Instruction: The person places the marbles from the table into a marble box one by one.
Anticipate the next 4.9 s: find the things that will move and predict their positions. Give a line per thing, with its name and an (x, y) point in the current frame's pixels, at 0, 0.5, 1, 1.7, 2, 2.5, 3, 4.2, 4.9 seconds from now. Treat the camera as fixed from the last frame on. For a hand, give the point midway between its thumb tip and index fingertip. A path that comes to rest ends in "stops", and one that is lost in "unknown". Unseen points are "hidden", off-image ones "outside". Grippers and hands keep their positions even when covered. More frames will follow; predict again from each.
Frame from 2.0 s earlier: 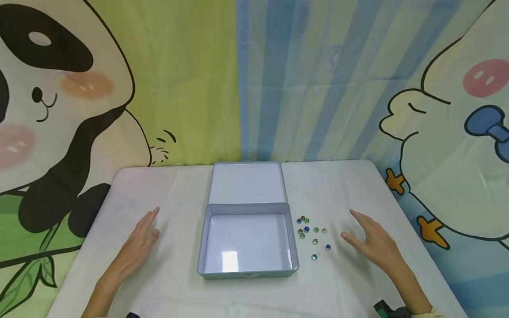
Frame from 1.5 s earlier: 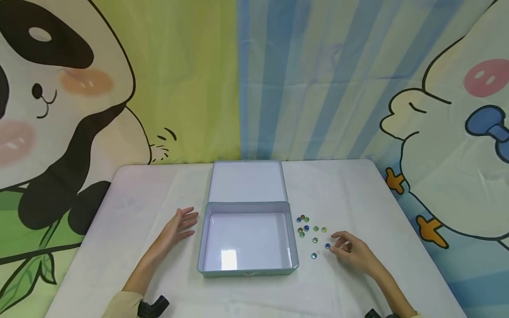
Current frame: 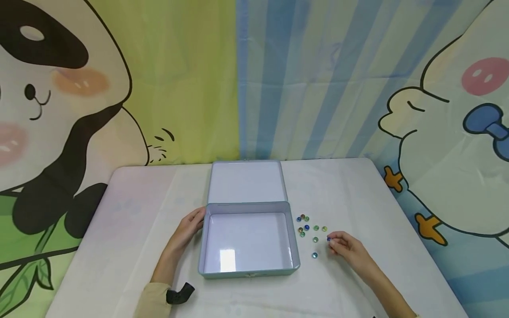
blue marble: (328, 238) (313, 236) (281, 243) (226, 230) (218, 244) (214, 249) (215, 251) (212, 260) (212, 260)
right hand: (327, 241) (312, 238) (281, 247) (226, 235) (218, 247) (213, 253) (213, 253) (314, 272) (327, 232)

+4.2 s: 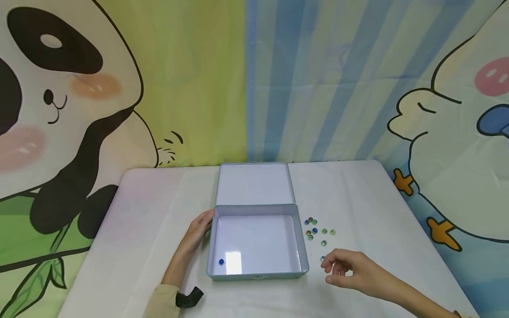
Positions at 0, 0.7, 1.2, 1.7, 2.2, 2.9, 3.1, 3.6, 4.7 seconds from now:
yellowish clear marble: (332, 232) (332, 232) (332, 230) (334, 227) (319, 238) (294, 260) (277, 254) (239, 225) hidden
right hand: (323, 275) (335, 235) (331, 233) (332, 230) (317, 241) (291, 263) (273, 257) (236, 230) (218, 234)

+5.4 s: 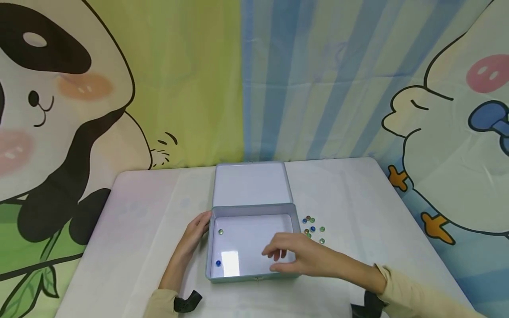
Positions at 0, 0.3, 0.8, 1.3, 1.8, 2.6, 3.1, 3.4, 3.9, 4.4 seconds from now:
blue marble: (313, 229) (313, 229) (313, 229) (313, 229) (312, 227) (318, 223) (307, 242) (301, 253) (288, 252) (270, 237)
right hand: (264, 264) (294, 281) (309, 269) (311, 229) (309, 232) (316, 228) (306, 246) (300, 257) (287, 256) (269, 243)

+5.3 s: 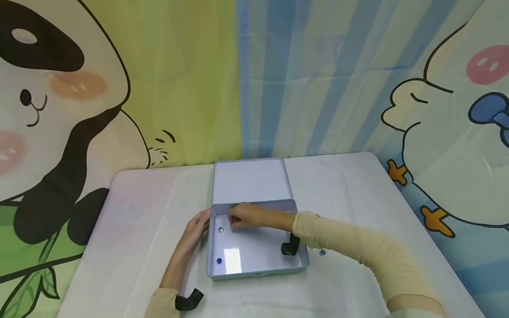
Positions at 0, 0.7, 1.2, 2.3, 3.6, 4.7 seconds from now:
right hand: (230, 228) (225, 229) (272, 235) (332, 242) (326, 223) (325, 222)

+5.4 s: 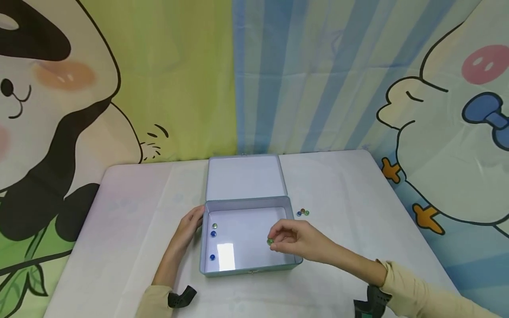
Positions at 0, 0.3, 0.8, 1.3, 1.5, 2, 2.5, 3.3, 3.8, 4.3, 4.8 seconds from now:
green marble: (270, 241) (246, 227) (230, 221) (227, 223) (226, 224) (214, 253) stops
right hand: (269, 246) (243, 231) (225, 225) (222, 227) (222, 226) (242, 241) (289, 268) (304, 277) (302, 237) (300, 211) (300, 209)

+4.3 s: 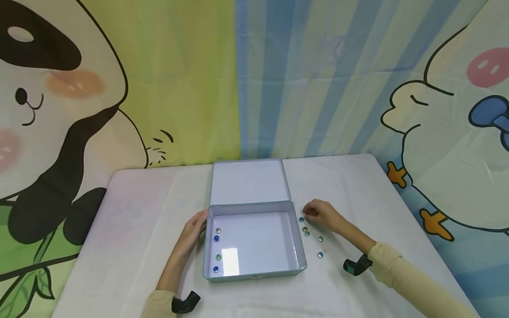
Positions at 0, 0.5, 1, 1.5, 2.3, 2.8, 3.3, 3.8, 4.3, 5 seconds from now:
red marble: (305, 215) (305, 210) (295, 220) (281, 240) (249, 224) (231, 225) (231, 227) (227, 239) stops
right hand: (303, 216) (303, 213) (294, 224) (280, 245) (247, 228) (229, 231) (228, 233) (275, 242) (326, 260) (320, 239)

